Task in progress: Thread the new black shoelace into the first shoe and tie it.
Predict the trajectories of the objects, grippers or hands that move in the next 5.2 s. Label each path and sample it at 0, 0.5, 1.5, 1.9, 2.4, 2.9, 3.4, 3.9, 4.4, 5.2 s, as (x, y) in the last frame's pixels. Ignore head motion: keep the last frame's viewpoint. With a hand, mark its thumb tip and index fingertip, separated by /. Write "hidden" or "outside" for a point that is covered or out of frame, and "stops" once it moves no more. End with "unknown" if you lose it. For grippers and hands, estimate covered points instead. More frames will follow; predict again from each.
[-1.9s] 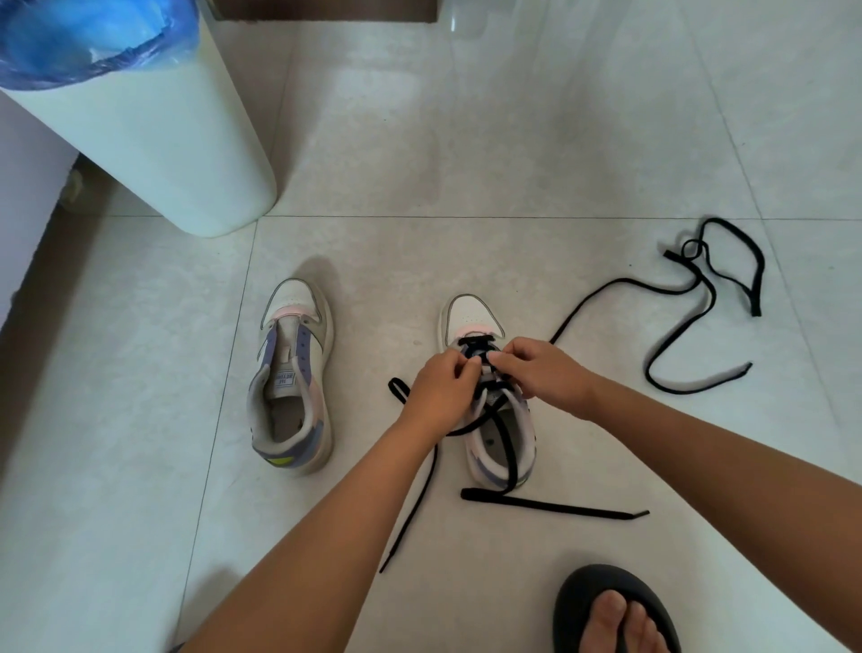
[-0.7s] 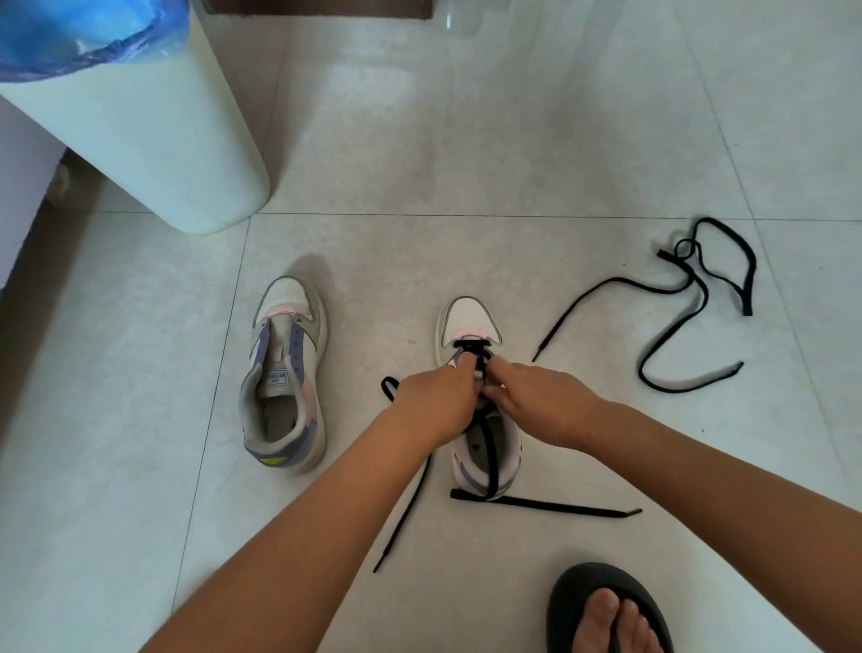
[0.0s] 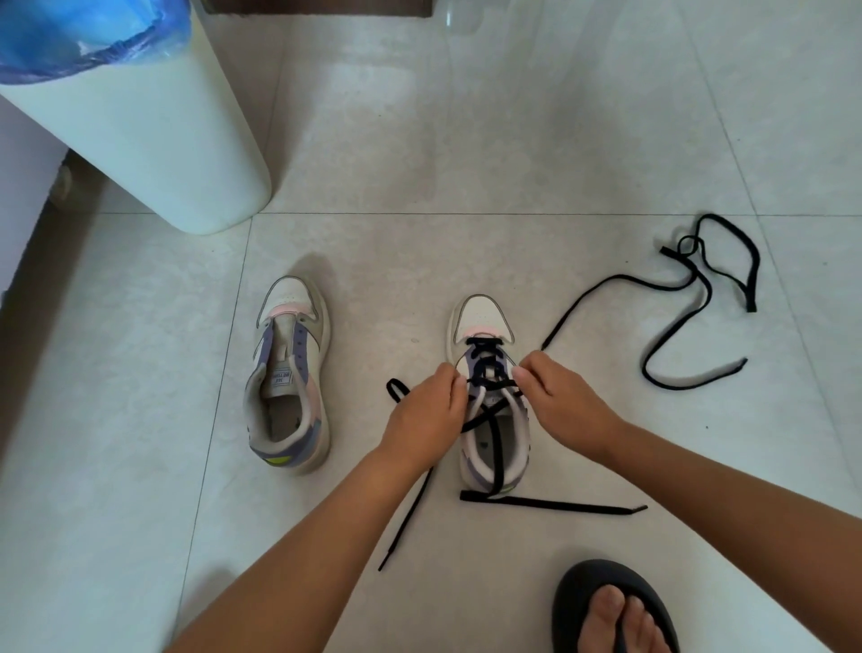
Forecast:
white and purple sneaker: (490, 393) (484, 392) (488, 386) (494, 388) (504, 386) (492, 382) (492, 370) (483, 364) (472, 372) (478, 373)
black shoelace: (490, 388) (486, 385) (496, 403) (497, 399) (492, 387) (499, 395) (508, 399) (493, 384) (497, 363) (486, 342)
left hand: (468, 370)/(459, 388) (460, 368)/(467, 386) (497, 436)/(478, 453) (467, 408)/(454, 396) (458, 414)/(468, 400) (507, 403)/(477, 382) (535, 384)/(468, 338) (514, 382)/(464, 323) (468, 365)/(464, 354) (468, 341)/(462, 356)
right hand: (507, 367)/(517, 386) (508, 369)/(504, 380) (498, 384)/(526, 423) (513, 412)/(522, 420) (488, 411)/(500, 416) (503, 402)/(500, 434) (514, 428)/(519, 469) (502, 406)/(507, 454) (549, 329)/(543, 382) (471, 385)/(483, 394)

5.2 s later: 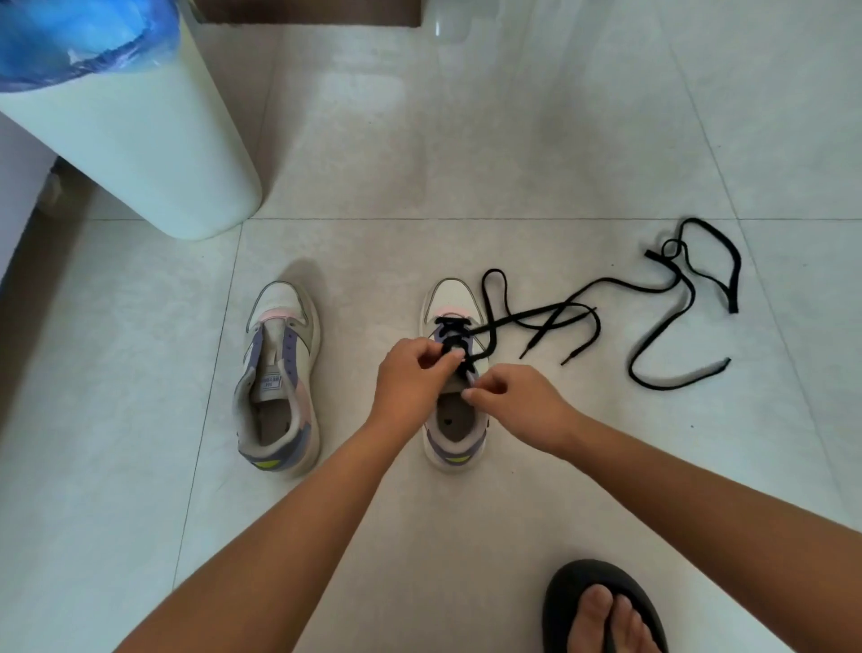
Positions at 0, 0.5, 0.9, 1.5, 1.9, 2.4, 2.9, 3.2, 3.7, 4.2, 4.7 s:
black shoelace: (474, 345) (456, 328) (455, 329) (464, 315) (461, 343) (467, 339) (466, 339) (467, 334) (465, 333) (480, 332) (476, 354)
left hand: (456, 344)/(451, 358) (437, 317)/(439, 324) (427, 318)/(428, 327) (451, 291)/(476, 317) (421, 379)/(394, 400) (453, 326)/(476, 315) (451, 338)/(454, 325) (317, 267)/(320, 259) (425, 315)/(435, 352) (445, 301)/(465, 315) (426, 314)/(445, 328)
right hand: (459, 387)/(471, 396) (449, 352)/(456, 352) (456, 355)/(464, 356) (445, 335)/(443, 340) (475, 344)/(471, 336) (477, 335)/(471, 324) (477, 336)/(485, 332) (489, 347)/(497, 348) (481, 335)/(487, 332) (502, 315)/(492, 323) (531, 307)/(515, 326)

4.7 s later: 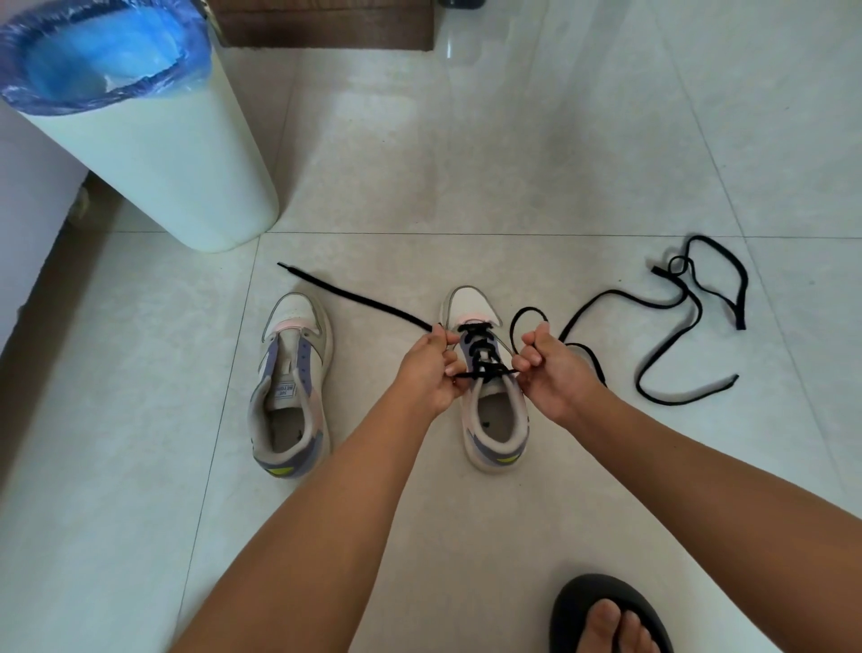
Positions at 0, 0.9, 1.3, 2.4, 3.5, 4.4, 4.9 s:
black shoelace: (485, 366) (471, 350) (476, 360) (490, 371) (476, 375) (482, 362) (486, 359)
left hand: (437, 327)/(455, 340) (471, 307)/(486, 325) (456, 415)/(436, 414) (484, 377)/(481, 376) (377, 347)/(392, 334) (479, 331)/(483, 308) (464, 372)/(444, 384)
right hand: (540, 321)/(524, 339) (466, 357)/(469, 380) (492, 354)/(480, 363) (490, 370)/(497, 366) (521, 393)/(531, 403) (480, 326)/(481, 357) (481, 337)/(473, 354)

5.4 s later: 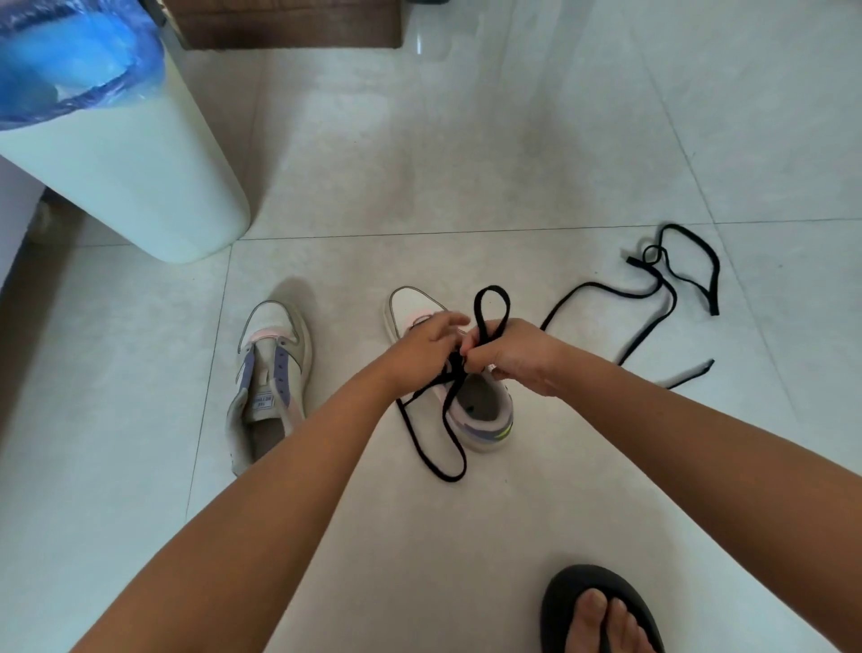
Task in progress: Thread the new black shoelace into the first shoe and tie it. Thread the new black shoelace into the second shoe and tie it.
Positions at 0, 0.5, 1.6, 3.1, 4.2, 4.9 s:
white and purple sneaker: (268, 388) (268, 388) (268, 388) (270, 388) (280, 407) (280, 407)
black shoelace: (458, 364) (469, 366) (456, 368) (415, 260) stops
black shoelace: (655, 275) (655, 275) (655, 275) (640, 278) (279, 489) (256, 311)
left hand: (454, 334)/(474, 325) (468, 359)/(463, 355) (367, 330)/(368, 327) (307, 474)/(296, 441) (268, 372)/(251, 394) (2, 388)/(16, 421)
right hand: (472, 366)/(466, 353) (476, 355)/(478, 347) (512, 377)/(513, 379) (586, 383)/(591, 385) (276, 390)/(288, 335) (525, 233)/(513, 252)

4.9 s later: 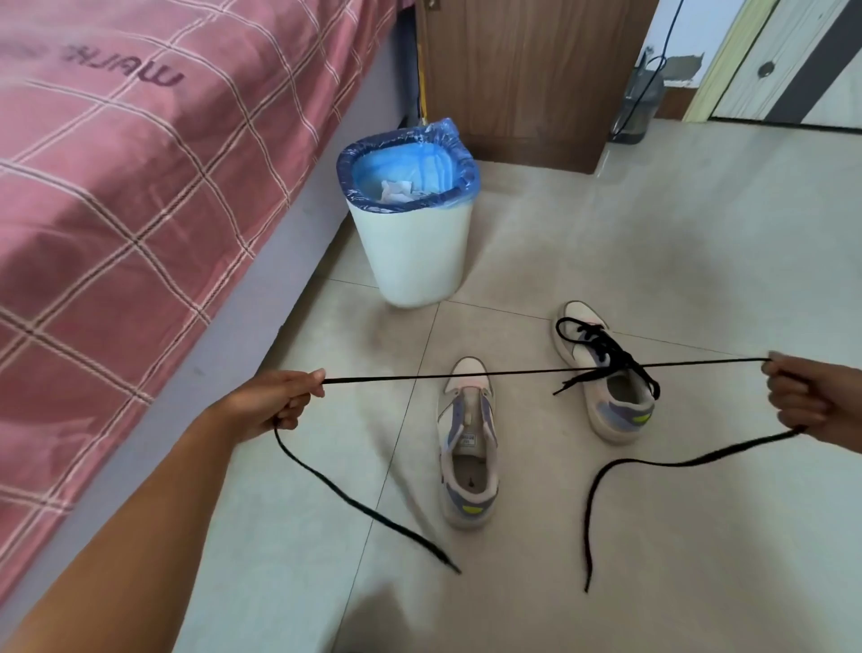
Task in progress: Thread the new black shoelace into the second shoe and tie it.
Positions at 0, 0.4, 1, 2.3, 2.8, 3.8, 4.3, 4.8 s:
black shoelace: (539, 372) hidden hidden (530, 367) (541, 347) (512, 314) (512, 316) (498, 317)

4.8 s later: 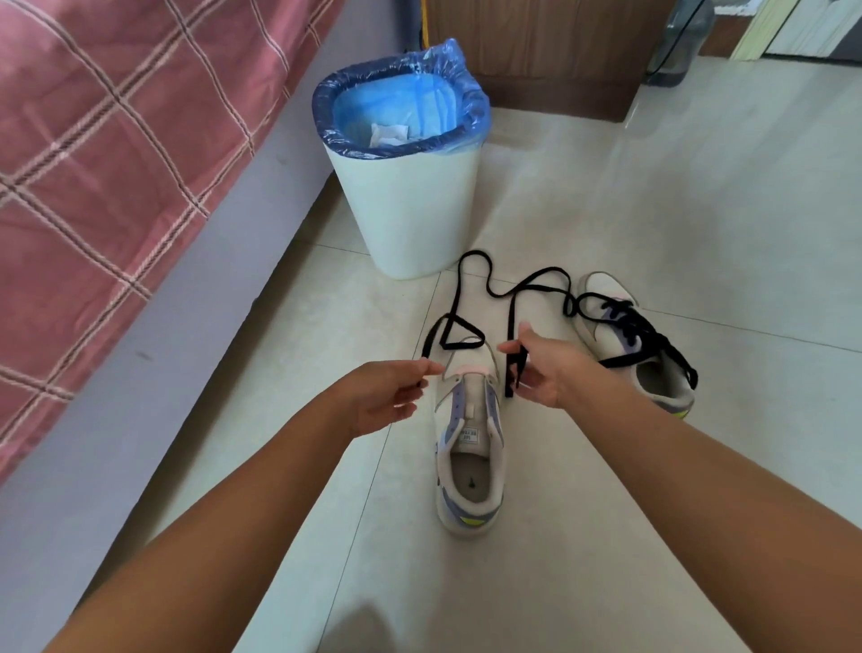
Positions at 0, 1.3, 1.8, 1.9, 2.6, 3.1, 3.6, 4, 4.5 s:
white and purple sneaker: (470, 438) (470, 438) (470, 438) (470, 438) (467, 445) (473, 465) stops
left hand: (426, 366)/(440, 370) (450, 365)/(447, 374) (448, 368)/(444, 372) (448, 368)/(445, 372) (457, 380)/(450, 391) (469, 413)/(461, 418) stops
right hand: (520, 326)/(497, 354) (509, 380)/(511, 367) (508, 378)/(508, 366) (509, 379)/(508, 366) (501, 381)/(499, 371) (513, 405)/(515, 398) (518, 418)/(516, 413) (512, 404)/(508, 398) (497, 409)/(503, 403)

